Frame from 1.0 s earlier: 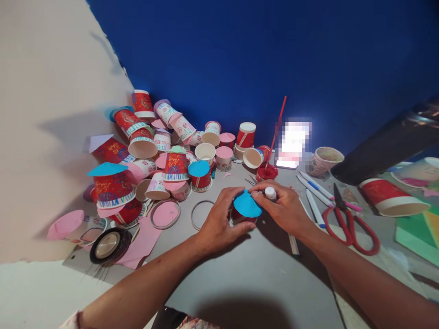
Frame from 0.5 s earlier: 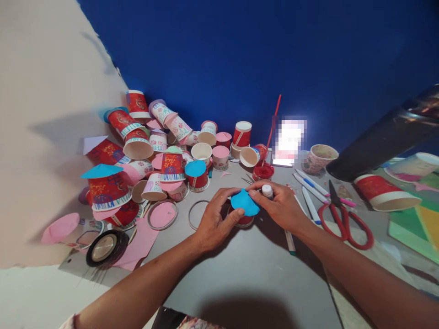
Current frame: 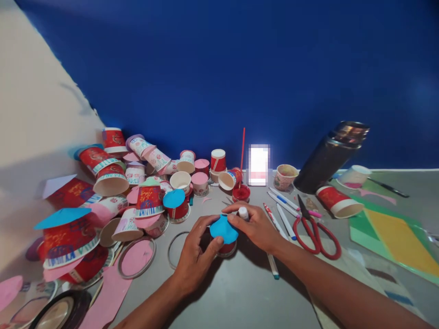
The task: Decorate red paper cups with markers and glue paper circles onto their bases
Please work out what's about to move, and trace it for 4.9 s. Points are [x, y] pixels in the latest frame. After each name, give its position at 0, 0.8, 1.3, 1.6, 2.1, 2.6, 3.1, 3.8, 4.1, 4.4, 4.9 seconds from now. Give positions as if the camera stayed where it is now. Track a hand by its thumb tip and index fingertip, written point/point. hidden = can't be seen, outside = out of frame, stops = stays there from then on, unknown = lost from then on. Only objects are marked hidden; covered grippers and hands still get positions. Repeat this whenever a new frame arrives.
white glue pen: [243, 213] [249, 212] [248, 217] [250, 222] [249, 221] [249, 216] [250, 211] [244, 214] [244, 210] [241, 213] [241, 214]
left hand: [221, 235]/[221, 218] [223, 237]/[222, 219] [225, 238]/[222, 219] [225, 238]/[222, 220] [225, 238]/[223, 220] [224, 238]/[222, 221] [215, 227]/[217, 214] [218, 228]/[217, 213] [217, 228]/[222, 215] [219, 231]/[227, 216] [223, 234]/[227, 218]
right hand: [227, 217]/[223, 216] [231, 223]/[229, 219] [231, 239]/[225, 217] [236, 241]/[245, 238] [237, 243]/[246, 239] [236, 229]/[244, 228] [232, 209]/[237, 216] [229, 212]/[231, 213] [229, 208]/[230, 208] [226, 211]/[227, 210] [226, 210]/[228, 213]

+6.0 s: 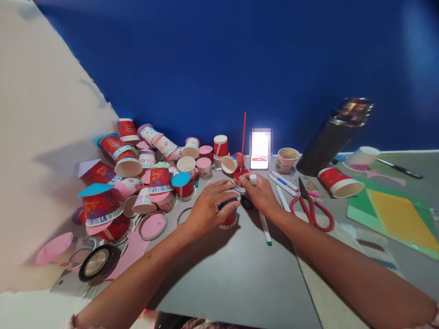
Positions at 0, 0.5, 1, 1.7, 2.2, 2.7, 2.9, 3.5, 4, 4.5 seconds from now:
red paper cup with blue paper circle: [228, 214] [227, 213] [227, 209] [226, 209] [225, 210] [226, 209] [218, 204] [189, 200] [213, 195] [223, 194]
white glue pen: [253, 179] [250, 178] [247, 182] [247, 184] [236, 190] [254, 180] [257, 180] [246, 190] [241, 209] [249, 200]
left hand: [237, 202]/[241, 198] [234, 205]/[240, 203] [233, 205]/[239, 203] [219, 206]/[215, 183] [214, 195]/[217, 184] [229, 223]/[215, 186] [220, 206]/[207, 181] [196, 202]/[179, 177] [211, 187]/[203, 169] [208, 183]/[206, 165]
right hand: [238, 175]/[239, 182] [237, 175]/[238, 184] [234, 179]/[235, 186] [233, 179]/[234, 183] [226, 188]/[226, 185] [240, 175]/[242, 180] [240, 175]/[242, 181] [231, 190]/[234, 195] [231, 201]/[225, 194] [241, 193]/[233, 189]

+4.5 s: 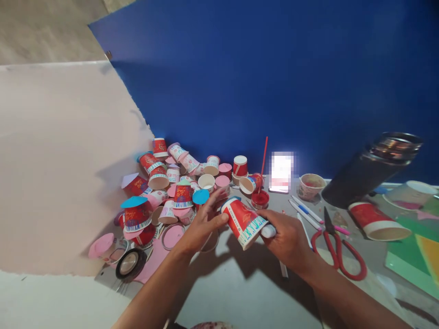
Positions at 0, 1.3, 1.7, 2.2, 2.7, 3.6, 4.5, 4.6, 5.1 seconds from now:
white glue pen: [268, 231] [268, 229] [268, 229] [268, 229] [267, 229] [265, 242] [264, 239] [265, 239] [267, 235]
left hand: [230, 213]/[227, 189] [233, 206]/[237, 190] [233, 207]/[238, 191] [233, 208]/[239, 192] [233, 209]/[238, 193] [233, 214]/[235, 192] [235, 213]/[238, 196] stops

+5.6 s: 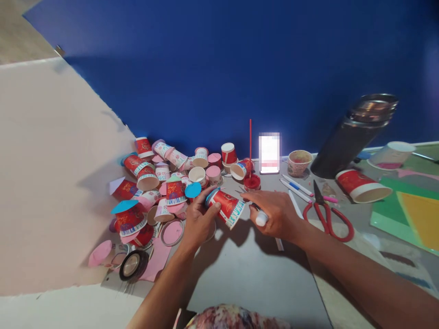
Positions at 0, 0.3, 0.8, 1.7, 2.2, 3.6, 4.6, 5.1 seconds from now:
red paper cup with blue paper circle: [226, 207] [238, 216] [242, 219] [237, 219] stops
white glue pen: [261, 218] [258, 206] [252, 206] [253, 208] [253, 209] [253, 208] [257, 200] [255, 202]
left hand: [221, 203]/[218, 188] [236, 222]/[238, 203] [243, 229]/[240, 203] [230, 214]/[228, 207] [230, 206]/[225, 214] [236, 223]/[232, 204] stops
right hand: [253, 205]/[240, 198] [245, 200]/[242, 198] [240, 218]/[235, 196] [238, 220]/[234, 201] [238, 221]/[233, 204] [237, 221]/[234, 206] [243, 204]/[252, 211] [243, 211]/[252, 212]

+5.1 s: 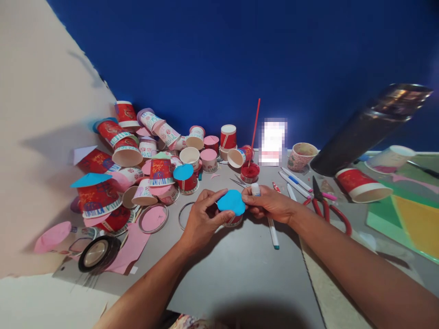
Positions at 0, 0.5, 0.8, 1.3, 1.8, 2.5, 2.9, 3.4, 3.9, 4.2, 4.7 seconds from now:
white glue pen: [255, 190] [255, 193] [251, 188] [245, 185] [253, 186] [254, 188] [253, 188] [257, 187] [253, 195] [251, 198] [263, 184]
left hand: [233, 212]/[228, 191] [232, 212]/[228, 191] [232, 212]/[229, 191] [233, 213]/[231, 191] [228, 205]/[227, 191] [229, 201]/[220, 216] [227, 201]/[222, 215] [229, 207]/[224, 191] [230, 214]/[232, 195] [231, 213]/[233, 195] [242, 223]/[221, 181]
right hand: [241, 198]/[248, 202] [241, 210]/[245, 204] [237, 192]/[245, 198] [229, 190]/[239, 194] [239, 185]/[245, 197] [237, 196]/[240, 199] [237, 196]/[239, 199] [243, 199]/[237, 193] [239, 214]/[232, 199] [238, 216]/[230, 195] [247, 196]/[239, 186]

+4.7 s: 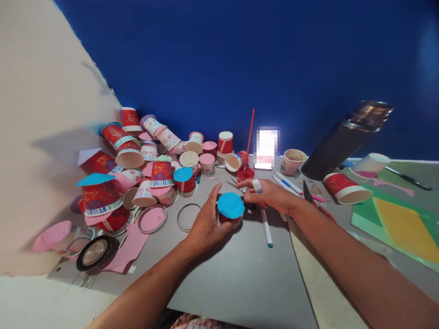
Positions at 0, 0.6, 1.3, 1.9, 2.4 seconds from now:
red paper cup with blue paper circle: [230, 210] [222, 210] outside [43, 205] [57, 193]
left hand: [239, 222]/[219, 183] [217, 212]/[212, 186] outside [56, 205]/[4, 192] [35, 214]/[0, 203]

